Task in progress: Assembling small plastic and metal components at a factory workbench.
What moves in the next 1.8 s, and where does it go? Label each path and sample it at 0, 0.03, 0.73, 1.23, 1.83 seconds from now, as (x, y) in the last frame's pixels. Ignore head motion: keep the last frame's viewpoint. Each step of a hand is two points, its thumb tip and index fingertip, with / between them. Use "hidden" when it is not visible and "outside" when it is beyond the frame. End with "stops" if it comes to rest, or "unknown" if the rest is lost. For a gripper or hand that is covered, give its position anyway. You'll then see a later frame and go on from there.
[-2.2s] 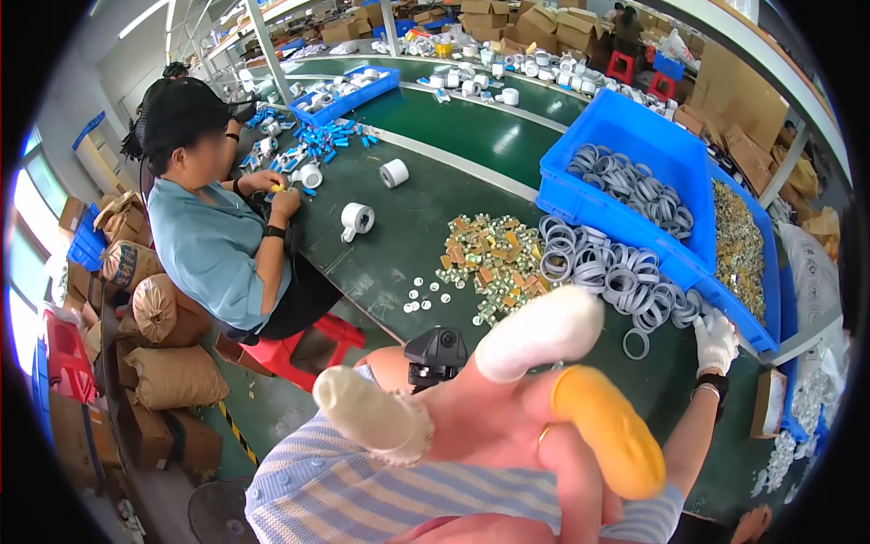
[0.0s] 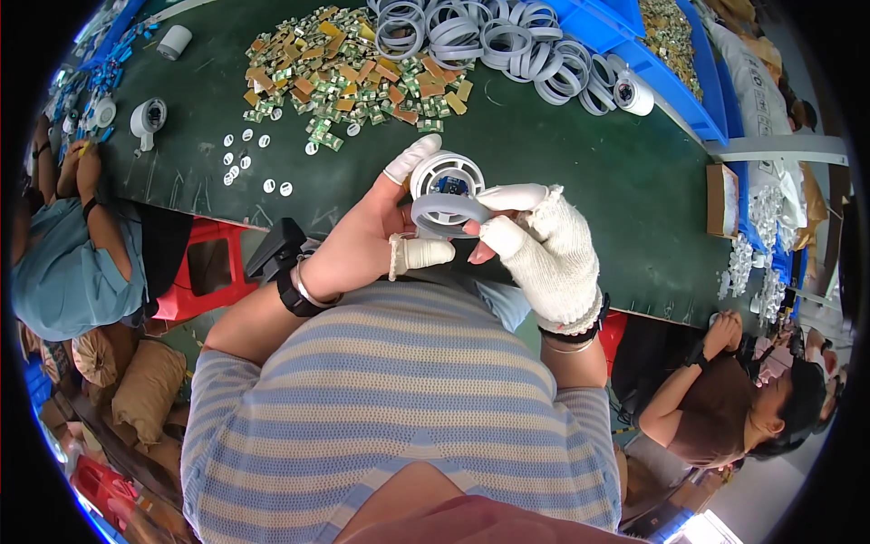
white round plastic housing with circuit board: (447, 178) (447, 178) (458, 202) (442, 174) (440, 183)
gray plastic ring: (450, 214) (449, 212) (468, 225) (450, 211) (447, 217)
left hand: (444, 260)/(433, 142) (445, 259)/(433, 141) (460, 263)/(467, 173) (442, 245)/(424, 138) (439, 260)/(420, 144)
right hand: (488, 231)/(482, 201) (489, 230)/(482, 200) (445, 233)/(466, 165) (474, 240)/(484, 200) (473, 237)/(478, 199)

